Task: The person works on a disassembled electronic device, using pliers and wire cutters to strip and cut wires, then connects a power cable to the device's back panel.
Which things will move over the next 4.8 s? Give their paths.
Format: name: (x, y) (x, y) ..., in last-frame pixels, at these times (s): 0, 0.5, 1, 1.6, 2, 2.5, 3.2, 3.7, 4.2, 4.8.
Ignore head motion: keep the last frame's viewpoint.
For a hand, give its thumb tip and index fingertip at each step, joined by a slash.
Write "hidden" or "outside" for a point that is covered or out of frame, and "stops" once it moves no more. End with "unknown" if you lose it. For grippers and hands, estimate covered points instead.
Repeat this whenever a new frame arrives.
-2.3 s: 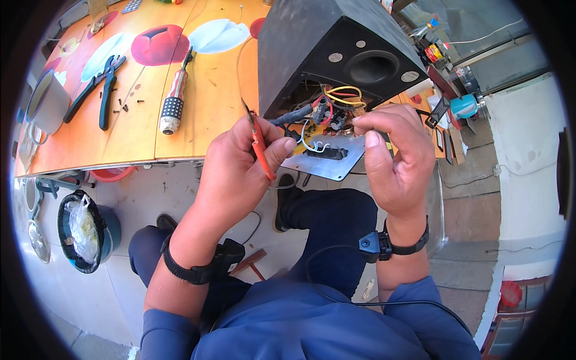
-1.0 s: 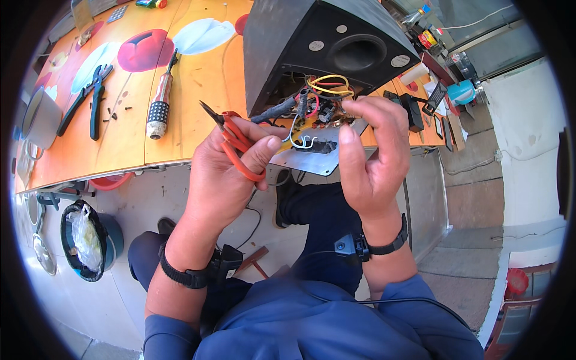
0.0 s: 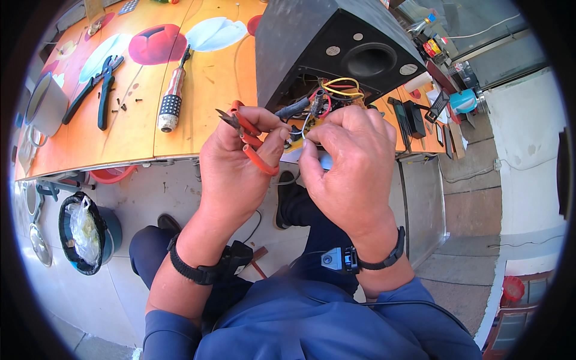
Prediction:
orange-handled scissors: (248, 137) (239, 127) (228, 128) (235, 125) (240, 135) (279, 167) (286, 161) (284, 159) (283, 155) (282, 150)
thin white wire: (303, 131) (301, 130) (293, 126) (294, 128) (289, 119) (292, 118) (293, 124) (292, 125) (293, 125) (298, 125)
left hand: (286, 133)/(275, 126) (273, 120)/(263, 114) (271, 123)/(258, 112) (287, 123)/(269, 115) (272, 130)/(268, 134) (275, 188)/(272, 175) (278, 176)/(274, 167) (276, 176)/(271, 167) (280, 165)/(266, 161) (276, 159)/(264, 154)
right hand: (314, 146)/(316, 141) (316, 147)/(318, 142) (314, 143)/(309, 125) (310, 130)/(300, 119) (305, 125)/(303, 118) (305, 127)/(303, 119) (308, 131)/(301, 122) (307, 129)/(300, 121) (306, 128)/(301, 120) (311, 124)/(306, 121)

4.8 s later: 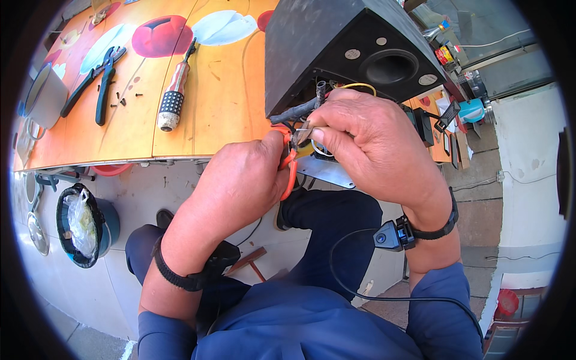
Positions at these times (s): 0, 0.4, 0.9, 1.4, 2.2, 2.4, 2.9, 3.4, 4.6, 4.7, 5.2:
orange-handled scissors: (289, 155) (290, 154) (291, 155) (291, 154) (276, 156) (243, 146) (267, 143) (272, 140) (264, 134) (255, 130) (255, 129)
left hand: (281, 164)/(269, 158) (283, 165)/(269, 158) (282, 164)/(270, 158) (276, 164)/(267, 158) (266, 165)/(262, 159) (275, 146)/(269, 126) (292, 132)/(285, 120) (298, 136)/(284, 119) (275, 135)/(269, 115) (270, 130)/(262, 109) (288, 133)/(276, 103)

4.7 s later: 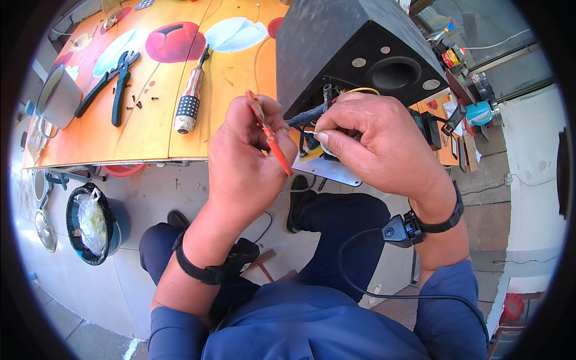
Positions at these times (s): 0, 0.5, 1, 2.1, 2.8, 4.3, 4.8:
orange-handled scissors: (268, 133) (269, 133) (274, 140) (304, 133) (288, 117) (217, 131) (144, 140)
left hand: (283, 134)/(275, 114) (299, 137)/(288, 108) (305, 146)/(294, 113) (299, 138)/(302, 111) (265, 120)/(261, 92) (237, 138)/(220, 120) (145, 147)/(129, 133)

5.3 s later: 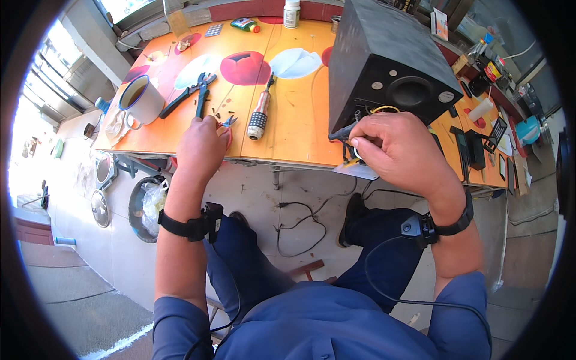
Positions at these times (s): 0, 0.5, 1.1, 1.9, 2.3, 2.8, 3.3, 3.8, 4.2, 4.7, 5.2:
speaker back panel with circuit board: (356, 166) (356, 166) (356, 166) (356, 166) (356, 166) (356, 166) (356, 166) (356, 166) (356, 166) (356, 166) (379, 153)
thin white wire: (355, 150) (357, 151) (395, 166) stops
left hand: (224, 132)/(213, 127) (224, 129)/(214, 123) (222, 130)/(212, 123) (199, 210)/(196, 210) (201, 200)/(199, 201) (208, 192)/(207, 194) (211, 195)/(210, 197) (210, 198)/(209, 198) (212, 199)/(210, 199) (216, 200)/(212, 200) (215, 203)/(212, 204)
right hand: (357, 141)/(357, 137) (367, 138)/(362, 133) (434, 129)/(424, 122) (411, 238)/(415, 239) (376, 232)/(382, 235) (383, 230)/(389, 234) (385, 230)/(391, 234) (384, 230)/(390, 234) (385, 229)/(393, 234) (378, 215)/(422, 171) (347, 178)/(425, 123)

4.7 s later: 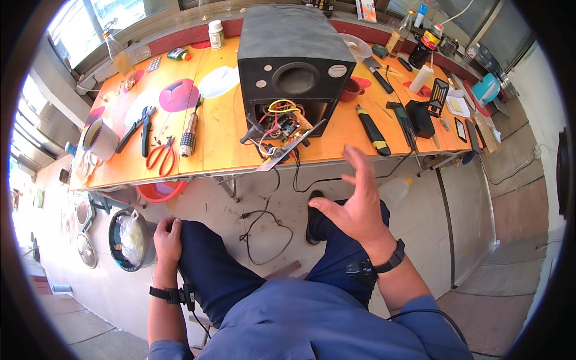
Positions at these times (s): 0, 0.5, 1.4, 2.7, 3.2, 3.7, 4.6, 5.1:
speaker back panel with circuit board: (290, 144) (289, 145) (295, 154) (291, 164) (293, 163) (293, 163) (298, 161) (299, 160)
left hand: (177, 220)/(175, 220) (175, 222)/(174, 223) (175, 224)/(173, 223) (259, 185)/(259, 171) (261, 186)/(258, 169) (263, 189)/(259, 173) (272, 175)/(273, 167) (278, 173)/(282, 168)
right hand: (311, 204)/(347, 151) (261, 173)/(330, 104) (337, 146)/(323, 128) (330, 169)/(322, 147) (331, 170)/(323, 146) (334, 167)/(327, 147) (339, 164)/(326, 159) unknown

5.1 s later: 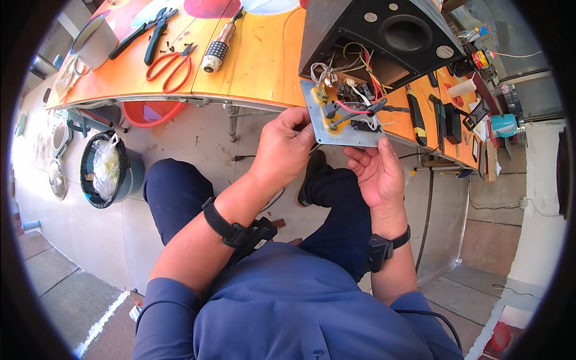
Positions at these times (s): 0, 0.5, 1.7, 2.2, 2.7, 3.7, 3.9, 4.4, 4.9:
speaker back panel with circuit board: (345, 117) (344, 113) (357, 97) (361, 98) (362, 98) (367, 91) (367, 92) (365, 99) (366, 90)
left hand: (316, 124)/(322, 120) (319, 116)/(325, 114) (330, 98)/(323, 80) (327, 95)/(320, 80) (331, 96)/(320, 79) (327, 82)/(308, 81) (324, 85)/(308, 80) (312, 90)/(307, 80) (311, 82)/(304, 73)

